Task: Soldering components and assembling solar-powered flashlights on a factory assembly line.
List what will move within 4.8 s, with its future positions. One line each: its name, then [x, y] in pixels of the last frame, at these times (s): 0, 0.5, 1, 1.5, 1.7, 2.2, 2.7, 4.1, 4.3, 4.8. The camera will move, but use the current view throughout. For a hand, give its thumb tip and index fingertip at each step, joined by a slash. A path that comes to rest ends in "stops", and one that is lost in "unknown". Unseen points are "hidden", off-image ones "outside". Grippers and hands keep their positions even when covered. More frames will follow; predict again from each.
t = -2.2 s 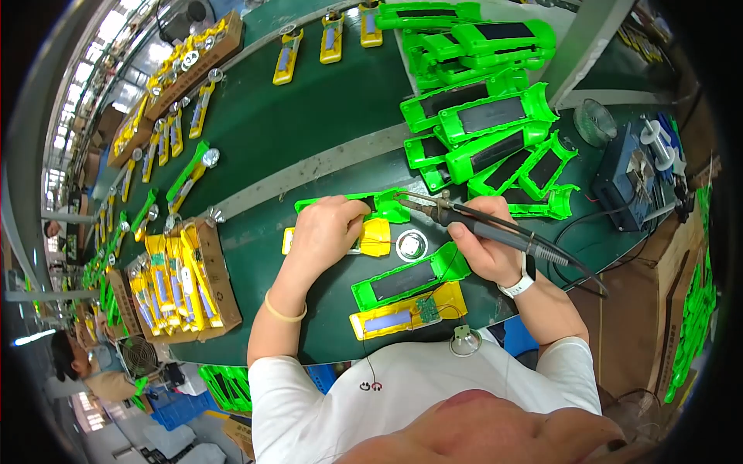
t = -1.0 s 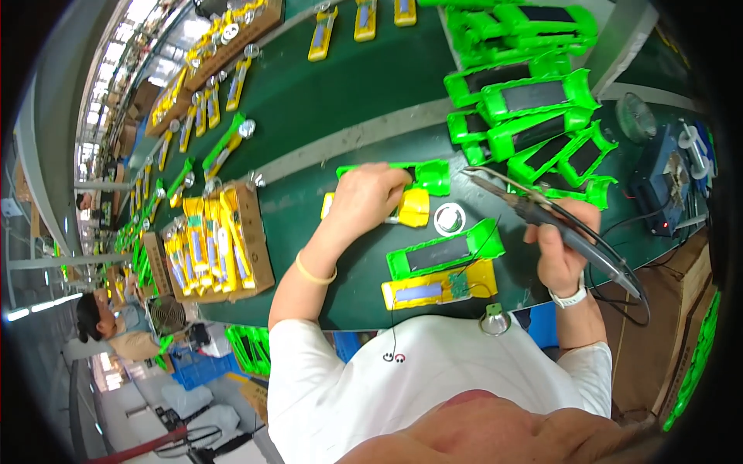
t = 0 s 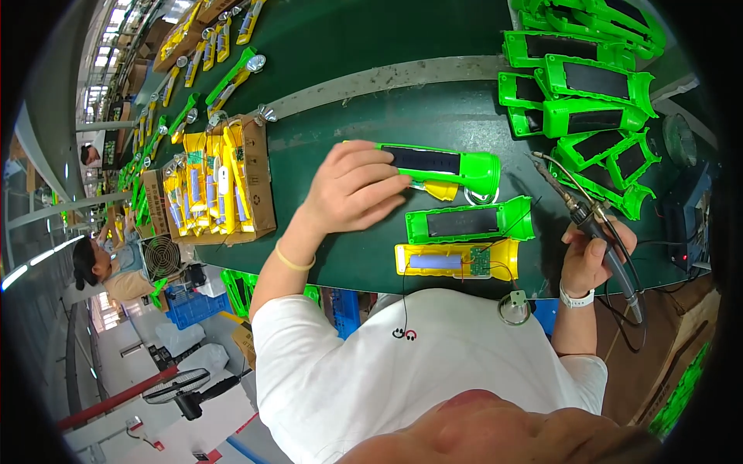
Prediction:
soldering iron with solder feeder: [596, 232] [578, 222] [563, 224] [565, 229] [574, 232] [603, 260] [587, 247] [575, 252] [576, 253] [582, 255]
green solar panel shell: [430, 164] [374, 12] stops
yellow flashlight body with circuit: [420, 186] [374, 27] [361, 36] stops
green solar panel shell: [467, 222] [467, 222] [465, 221] [472, 178] [474, 169] [478, 161] [486, 162] stops
yellow flashlight body with circuit: [456, 261] [456, 261] [456, 261] [468, 219] [471, 211] [468, 201] [477, 202] stops
left hand: [394, 188]/[403, 170] [354, 51]/[344, 22] [393, 274]/[404, 225] [432, 219]/[447, 176] [439, 215]/[453, 174] [431, 209]/[449, 174] [462, 212]/[474, 205] [463, 205]/[464, 200] [459, 206]/[462, 191] [460, 217]/[474, 209]
right hand: [596, 246]/[608, 220] [570, 237]/[574, 208] [543, 227]/[545, 204] [535, 217]/[542, 197] [550, 222]/[562, 199] [591, 250]/[600, 235] [579, 238]/[587, 229] [558, 240]/[574, 234] [558, 240]/[576, 235] [566, 244]/[581, 238]

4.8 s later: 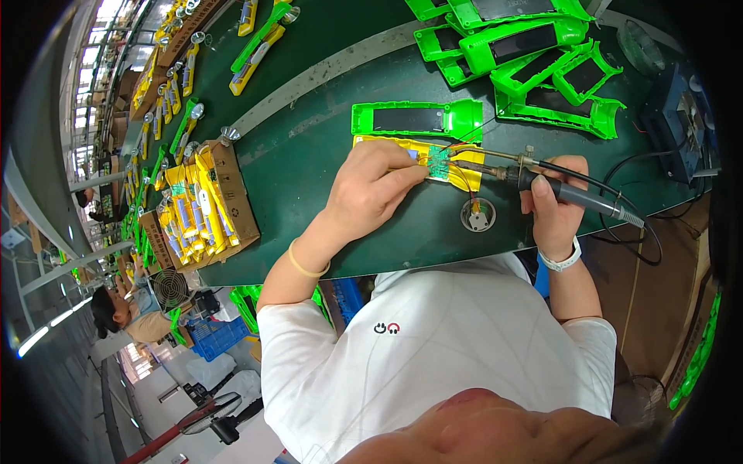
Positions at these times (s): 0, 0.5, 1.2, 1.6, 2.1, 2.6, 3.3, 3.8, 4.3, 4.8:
soldering iron with solder feeder: [555, 188] [546, 188] [589, 183] [604, 171] [570, 173] [546, 172] [543, 160] [535, 151] [545, 155] [491, 141]
green solar panel shell: [416, 119] [416, 119] [416, 119] [416, 119] [427, 136] [430, 139] [434, 140] [433, 139] [431, 132] [431, 132]
yellow flashlight body with circuit: [425, 161] [428, 160] [404, 172] stops
left hand: [413, 181]/[421, 168] [411, 183]/[429, 172] [433, 159]/[434, 144] [456, 144]/[450, 131] [430, 151]/[437, 142] [422, 159]/[430, 152] [425, 154]/[429, 148] [425, 159]/[429, 148] [371, 147]/[370, 133] [375, 130]/[378, 123]
right hand: [532, 180]/[550, 170] [520, 182]/[538, 172] [594, 181]/[596, 167] [619, 178]/[615, 163] [558, 168]/[573, 157] [517, 171]/[535, 159] [526, 163]/[541, 140] [509, 147]/[523, 129] [525, 153]/[545, 135] [459, 137]/[480, 123]

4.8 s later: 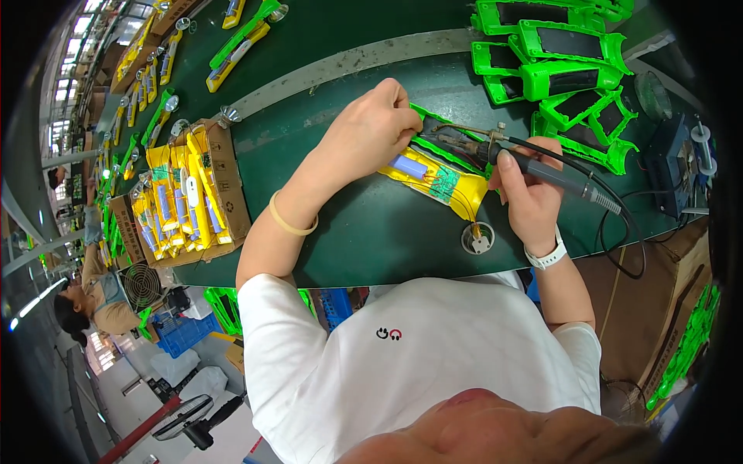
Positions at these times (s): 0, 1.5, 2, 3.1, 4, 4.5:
soldering iron with solder feeder: [532, 166] [589, 195] [597, 199] [540, 222] stops
left hand: [407, 134]/[413, 127] [462, 145]/[462, 136] [458, 140]/[451, 135] [444, 157]/[440, 157] stops
right hand: [503, 158]/[522, 147] [591, 195]/[599, 179] [603, 204]/[609, 186] [519, 215]/[538, 210] [515, 211]/[533, 204] [516, 212]/[533, 205]

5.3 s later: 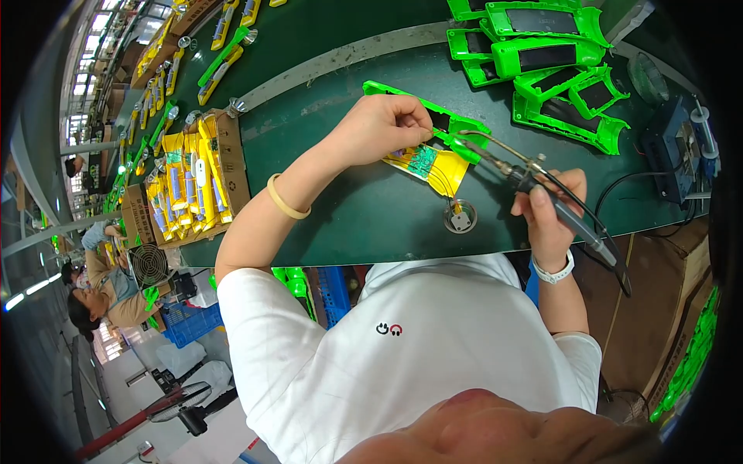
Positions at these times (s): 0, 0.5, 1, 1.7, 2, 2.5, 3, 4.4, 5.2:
soldering iron with solder feeder: [551, 203] [574, 217] [575, 219] [576, 204] [582, 210] [576, 205] [641, 207] [587, 182] [516, 192]
green solar panel shell: [435, 118] [435, 118] [433, 117] [305, 12] [265, 36] stops
yellow flashlight body with circuit: [414, 160] [414, 160] [414, 160] [313, 28] [288, 35] stops
yellow flashlight body with circuit: [251, 10] [251, 10] [251, 10] [251, 10] outside outside [495, 207] [401, 160] [405, 164]
left hand: [425, 137]/[422, 134] [424, 137]/[419, 135] [396, 88]/[407, 67] [308, 48]/[299, 23] outside/[253, 0] [270, 14]/[258, 2] [514, 161]/[530, 111] [382, 174]/[387, 153] [398, 171]/[399, 163]
right hand: [533, 190]/[550, 187] [568, 209]/[578, 204] [572, 210]/[579, 205] [586, 200]/[583, 197] [588, 201]/[584, 201] [587, 203]/[585, 198] [648, 208]/[650, 199] [602, 185]/[597, 167] [487, 186]/[505, 176]

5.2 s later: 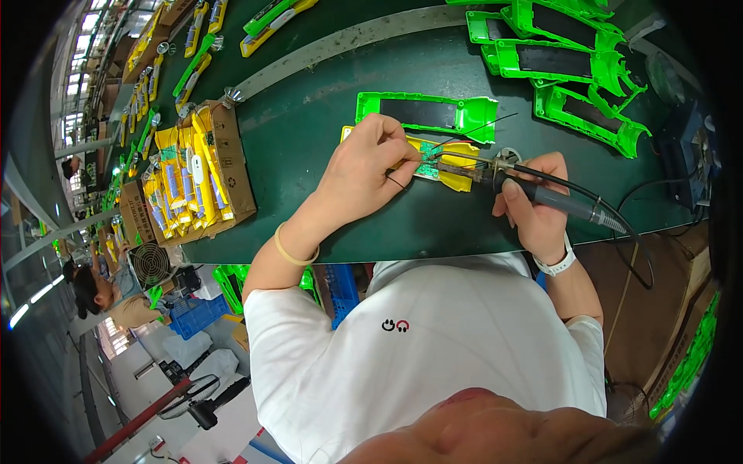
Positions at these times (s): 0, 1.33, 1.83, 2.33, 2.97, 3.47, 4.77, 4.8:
soldering iron with solder feeder: [536, 193] [547, 193] [540, 194] [537, 196] [600, 175] [601, 175] [540, 116] [542, 115]
green solar panel shell: [425, 114] [425, 114] [425, 114] [425, 114] [437, 116] [430, 114] [443, 114] [443, 114]
left hand: [410, 166]/[412, 157] [398, 177]/[414, 167] [399, 178]/[414, 167] [400, 177]/[414, 166] [453, 135]/[450, 123] [435, 134]/[433, 129] [437, 131]/[438, 124] [440, 135]/[440, 128]
right hand: [506, 185]/[525, 175] [528, 186]/[543, 177] [513, 189]/[530, 179] [512, 192]/[528, 180] [612, 179]/[606, 165] [606, 172]/[604, 159] [518, 108]/[527, 92] [523, 115]/[532, 99]

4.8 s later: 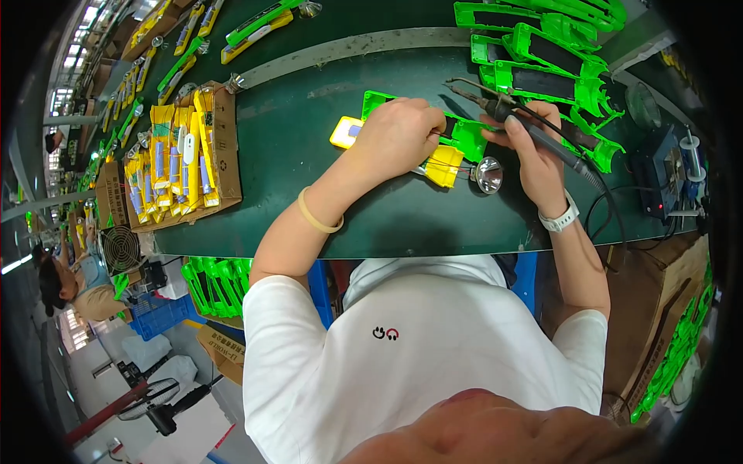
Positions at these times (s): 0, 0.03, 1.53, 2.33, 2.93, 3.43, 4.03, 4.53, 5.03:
soldering iron with solder feeder: [531, 130] [532, 129] [496, 163] [590, 186] [636, 185] [636, 97] [556, 137] [558, 115] [586, 163]
green solar panel shell: [439, 124] [439, 125] [431, 143] [431, 143] [422, 146] outside outside stops
yellow flashlight body with circuit: [412, 157] [412, 157] [412, 157] [412, 157] [410, 175] [362, 8] [329, 8] stops
green solar panel shell: [555, 53] [555, 53] [555, 53] [555, 53] [555, 53] [555, 53] [449, 135] [430, 123] [414, 113]
yellow flashlight body with circuit: hidden hidden hidden outside outside outside outside [378, 84] [404, 155]
left hand: [434, 137]/[435, 131] [437, 141]/[437, 135] [388, 135]/[388, 134] [387, 131]/[386, 132] [375, 150]/[387, 125] [343, 27]/[336, 2] outside [333, 113]/[357, 71] [370, 173]/[387, 135]
right hand: [512, 121]/[521, 109] [516, 127]/[525, 115] [470, 162]/[490, 151] [599, 183]/[597, 175] [644, 199]/[640, 180] [639, 97]/[637, 86] [560, 146]/[554, 123] [573, 128]/[569, 101] [601, 178]/[597, 154]

